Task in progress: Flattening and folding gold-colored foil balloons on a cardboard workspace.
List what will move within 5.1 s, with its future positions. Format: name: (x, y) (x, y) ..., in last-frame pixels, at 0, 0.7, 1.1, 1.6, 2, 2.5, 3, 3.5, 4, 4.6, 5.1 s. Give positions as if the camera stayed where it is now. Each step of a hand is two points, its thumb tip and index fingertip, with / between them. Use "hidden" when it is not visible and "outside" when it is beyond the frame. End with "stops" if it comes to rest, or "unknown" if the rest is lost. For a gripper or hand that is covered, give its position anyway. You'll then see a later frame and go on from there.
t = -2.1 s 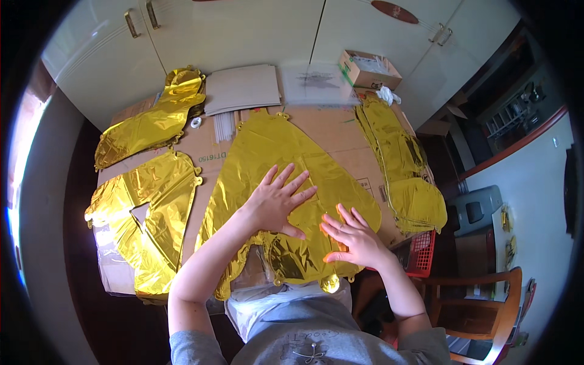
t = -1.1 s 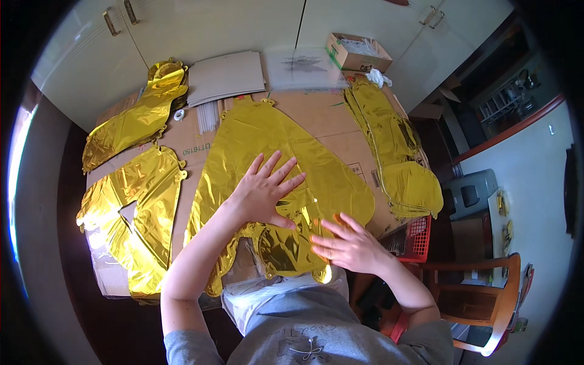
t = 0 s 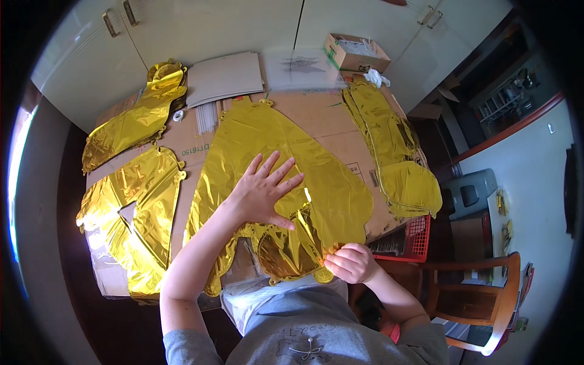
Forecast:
right hand: (330, 266)/(328, 262) (299, 262)/(300, 225) (301, 260)/(304, 222) (315, 259)/(311, 207) (325, 265)/(311, 214) (335, 267)/(328, 249) (348, 257)/(351, 248) (340, 265)/(343, 261) (312, 265)/(330, 229) (305, 277)/(306, 244) (315, 257)/(310, 243)

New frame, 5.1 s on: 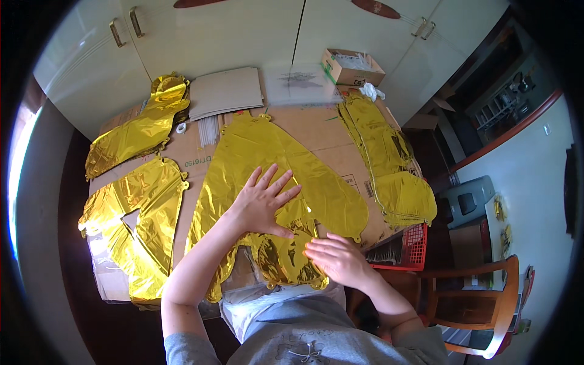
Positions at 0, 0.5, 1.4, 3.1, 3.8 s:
right hand: (312, 265)/(308, 252) (316, 256)/(310, 222) (326, 266)/(319, 261) (307, 232)/(309, 193) (309, 236)/(310, 199)

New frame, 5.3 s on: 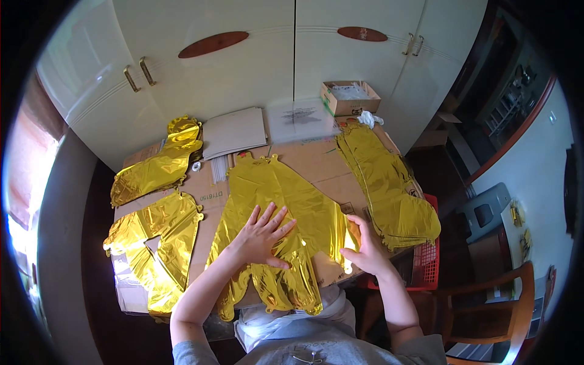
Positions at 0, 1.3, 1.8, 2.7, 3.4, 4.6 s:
gold foil balloon: (281, 228) (270, 230) stops
left hand: (289, 268)/(294, 219) (281, 224)/(275, 187) (281, 227)/(276, 185) (304, 245)/(304, 214) (307, 220)/(293, 186) (291, 200)/(286, 177)
right hand: (342, 248)/(350, 218) (303, 237)/(301, 223) (304, 245)/(302, 224) (310, 257)/(304, 224) (311, 257)/(304, 236) (291, 263)/(285, 246)

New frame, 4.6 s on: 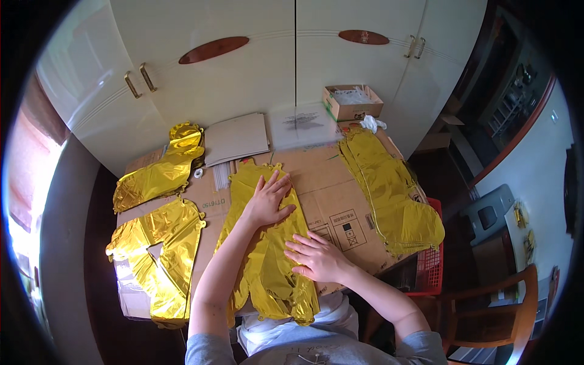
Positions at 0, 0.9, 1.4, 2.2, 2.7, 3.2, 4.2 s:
left hand: (294, 207)/(289, 183) (294, 210)/(287, 183) (294, 208)/(286, 184) (307, 244)/(303, 214) (309, 225)/(293, 194) (302, 213)/(287, 177) unknown
right hand: (294, 270)/(288, 253) (311, 250)/(307, 234) (313, 257)/(309, 241) (312, 254)/(309, 244) (312, 254)/(308, 242) (315, 258)/(310, 248) (315, 250)/(310, 242)

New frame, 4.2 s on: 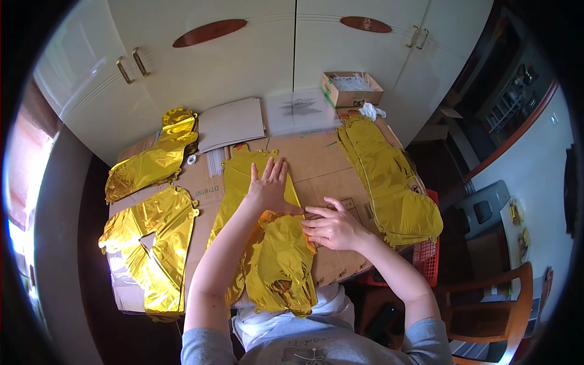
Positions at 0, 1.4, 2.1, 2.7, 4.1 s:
right hand: (311, 240)/(306, 231) (315, 246)/(310, 240) (292, 218)/(295, 187) (292, 217)/(295, 186) (330, 307)/(323, 303)

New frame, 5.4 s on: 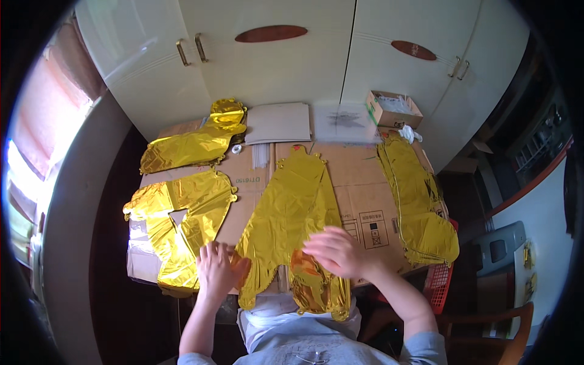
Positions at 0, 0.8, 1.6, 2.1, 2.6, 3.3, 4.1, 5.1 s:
gold foil balloon: (294, 228) (309, 228) (321, 229) stops
left hand: (245, 260)/(226, 246) (259, 266)/(247, 241) (303, 232)/(304, 222) (297, 220)/(297, 192) (299, 227)/(294, 188) (296, 237)/(297, 187) unknown
right hand: (318, 259)/(307, 249) (302, 225)/(296, 211) (317, 215)/(315, 207) (319, 217)/(316, 216) (320, 218)/(318, 215) stops

